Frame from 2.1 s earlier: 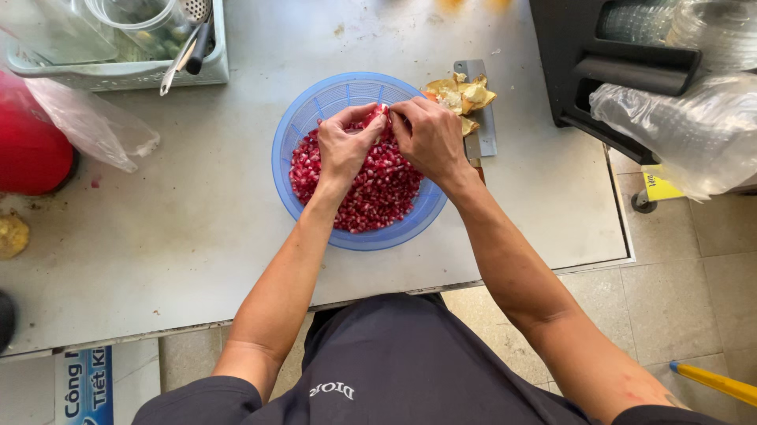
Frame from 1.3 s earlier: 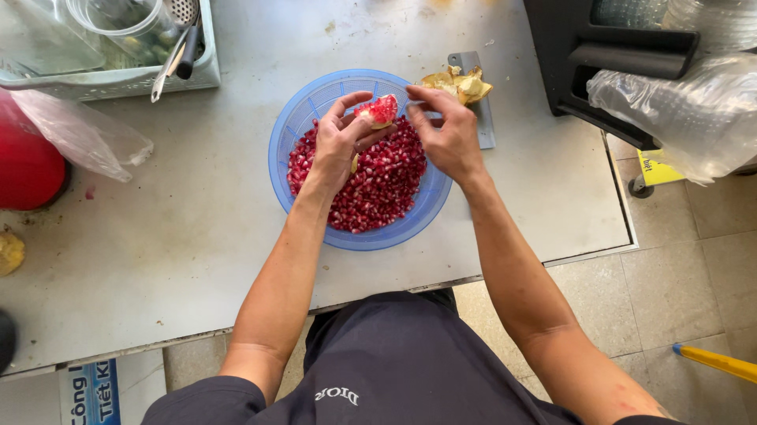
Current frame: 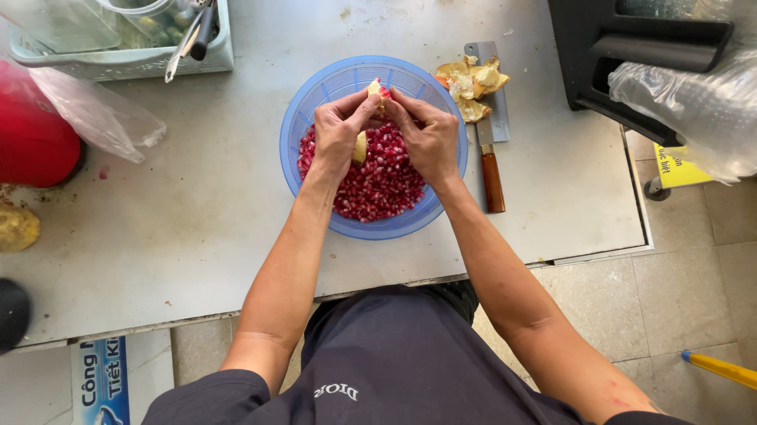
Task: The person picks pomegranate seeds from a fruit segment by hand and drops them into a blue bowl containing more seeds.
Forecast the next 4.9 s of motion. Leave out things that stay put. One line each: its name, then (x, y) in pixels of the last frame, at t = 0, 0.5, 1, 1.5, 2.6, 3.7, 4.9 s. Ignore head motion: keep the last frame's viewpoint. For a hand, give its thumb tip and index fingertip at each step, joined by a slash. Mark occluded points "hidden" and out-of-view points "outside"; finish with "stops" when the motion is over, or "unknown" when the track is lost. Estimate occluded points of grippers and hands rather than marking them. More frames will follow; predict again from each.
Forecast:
pomegranate segment: (378, 96) (379, 96) (377, 96) (372, 99) (363, 102) (376, 103) (384, 110)
left hand: (374, 98)/(379, 87) (375, 100)/(381, 89) (372, 101)/(378, 88) (367, 105)/(375, 94) (365, 112)/(363, 85) (374, 112)/(374, 90) (388, 125)/(383, 97)

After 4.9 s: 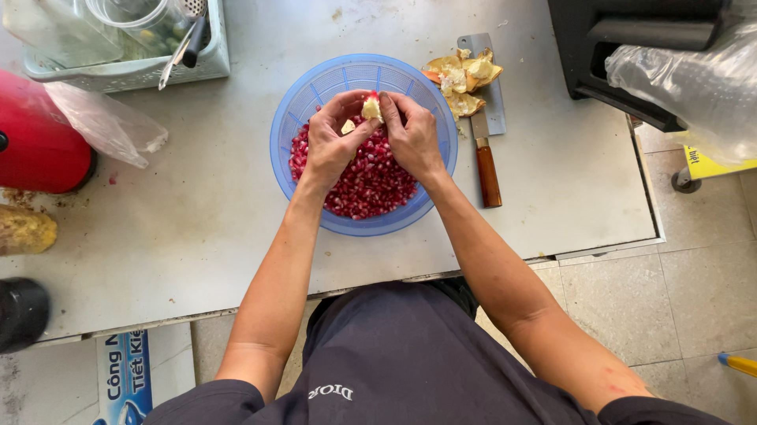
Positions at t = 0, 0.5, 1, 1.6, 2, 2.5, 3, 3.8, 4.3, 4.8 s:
pomegranate segment: (371, 107) (357, 97) (357, 97) (366, 106) (365, 104) (362, 101) (361, 98) (351, 100) (363, 104) (363, 108)
left hand: (376, 122)/(370, 94) (356, 106)/(354, 83) (349, 107)/(349, 82) (365, 114)/(364, 95) (359, 109)/(362, 95) (362, 108)/(355, 88) (359, 106)/(351, 84) (347, 104)/(344, 85) (365, 114)/(358, 81) (363, 116)/(363, 95)

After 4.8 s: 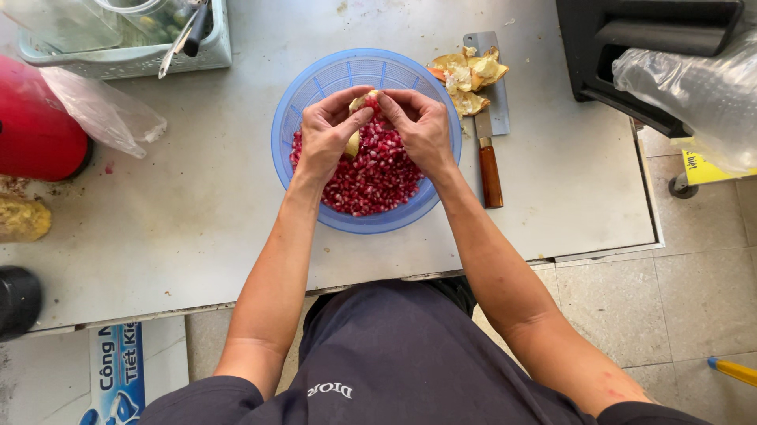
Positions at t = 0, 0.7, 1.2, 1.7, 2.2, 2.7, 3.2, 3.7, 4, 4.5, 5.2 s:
left hand: (368, 111)/(368, 89) (371, 117)/(374, 91) (373, 118)/(372, 87) (367, 112)/(363, 84) (361, 105)/(354, 79) (365, 107)/(359, 83) (372, 111)/(369, 89) (366, 111)/(361, 89) (362, 108)/(357, 88) (370, 115)/(367, 94) (361, 103)/(368, 98)
right hand: (382, 100)/(378, 93) (383, 97)/(377, 93) (375, 104)/(374, 96) (380, 98)/(376, 92) (385, 97)/(383, 86) (381, 97)/(379, 93) (385, 94)/(379, 91) (398, 89)/(384, 92) (392, 89)/(378, 94) (390, 94)/(380, 108) (387, 98)/(375, 103)

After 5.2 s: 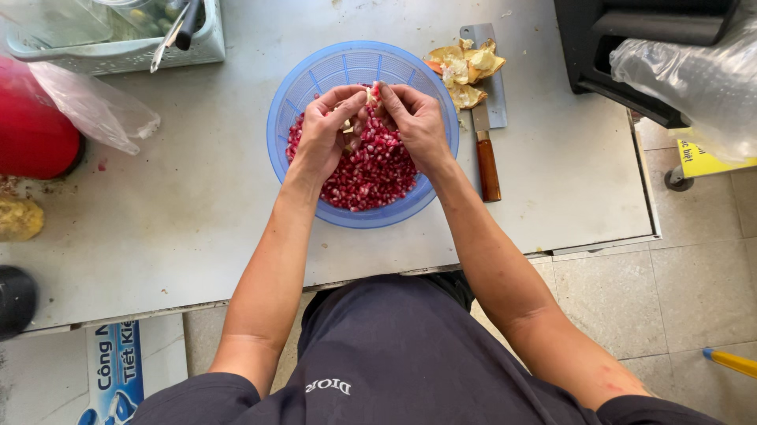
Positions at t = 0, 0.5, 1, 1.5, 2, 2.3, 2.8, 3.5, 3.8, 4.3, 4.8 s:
pomegranate segment: (358, 106) (338, 111) (337, 111) (334, 111) (337, 111) (334, 109) (336, 111) (336, 112) (338, 115) (342, 123) (343, 120)
small white pith scrap: hidden (368, 95) (370, 94) (372, 92) (376, 96) (367, 96) (369, 101) (371, 102) (376, 105) (370, 104) (387, 91)
left hand: (359, 96)/(366, 91) (365, 99)/(364, 86) (366, 99)/(360, 80) (359, 97)/(359, 82) (364, 100)/(362, 80) (357, 98)/(355, 77) (362, 101)/(361, 83) (359, 99)/(366, 86) stops
right hand: (386, 91)/(374, 96) (376, 97)/(373, 96) (376, 98)/(376, 87) (377, 97)/(372, 88) (375, 102)/(370, 91) (385, 91)/(372, 81) (377, 97)/(370, 97) (378, 97)/(374, 99) (383, 92)/(374, 95) (381, 99)/(372, 93) (397, 91)/(391, 87)

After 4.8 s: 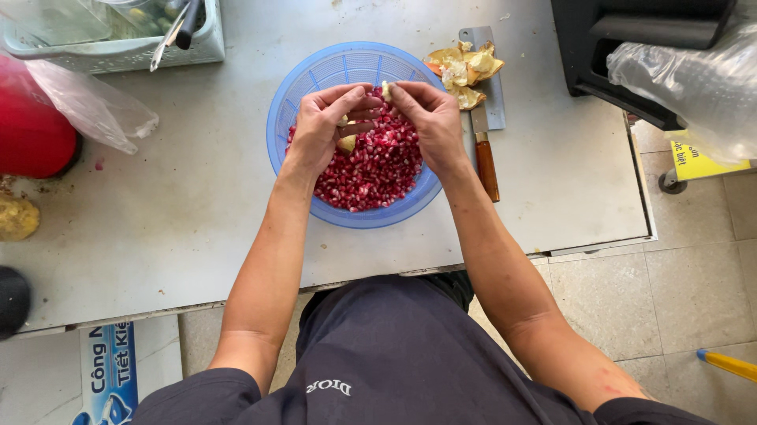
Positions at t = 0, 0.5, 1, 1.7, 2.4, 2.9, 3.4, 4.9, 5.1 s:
pomegranate segment: (343, 119) (346, 106) (412, 76) (391, 69) (399, 76) (397, 88) (390, 97) (388, 94) (385, 92)
small white pith scrap: (387, 91) (460, 56) hidden hidden hidden hidden hidden hidden hidden
left hand: (357, 91)/(370, 85) (355, 84)/(372, 61) (428, 55)/(426, 13) (380, 41)/(410, 36) (389, 79)/(394, 70) (393, 91)/(397, 75) (385, 100)/(387, 82) (383, 109)/(375, 101) (379, 105)/(370, 98)
right hand: (397, 91)/(390, 87) (460, 57)/(460, 50) (464, 100)/(460, 68) (394, 78)/(396, 47) (414, 81)/(413, 57) (405, 79)/(407, 68) (410, 83)/(395, 79) stops

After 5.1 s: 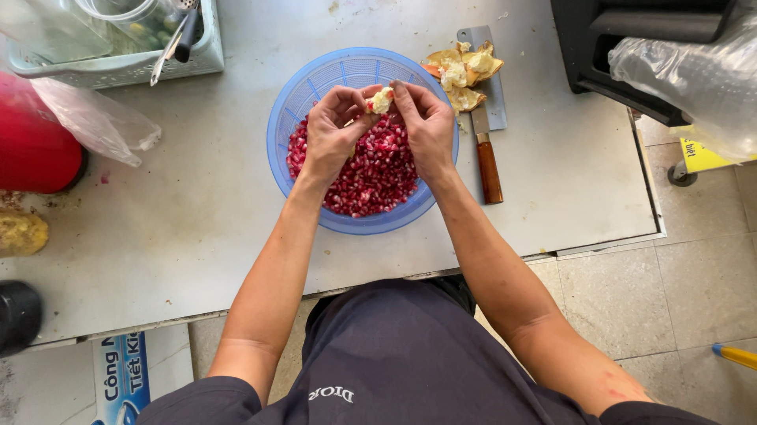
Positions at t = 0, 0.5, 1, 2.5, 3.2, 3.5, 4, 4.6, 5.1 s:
right hand: (400, 90)/(390, 87) (401, 93)/(392, 84) (386, 105)/(388, 77) (393, 105)/(387, 89) (398, 102)/(383, 87) (388, 104)/(382, 98) (383, 108)/(375, 98) (384, 110)/(377, 98) (389, 111)/(380, 96)

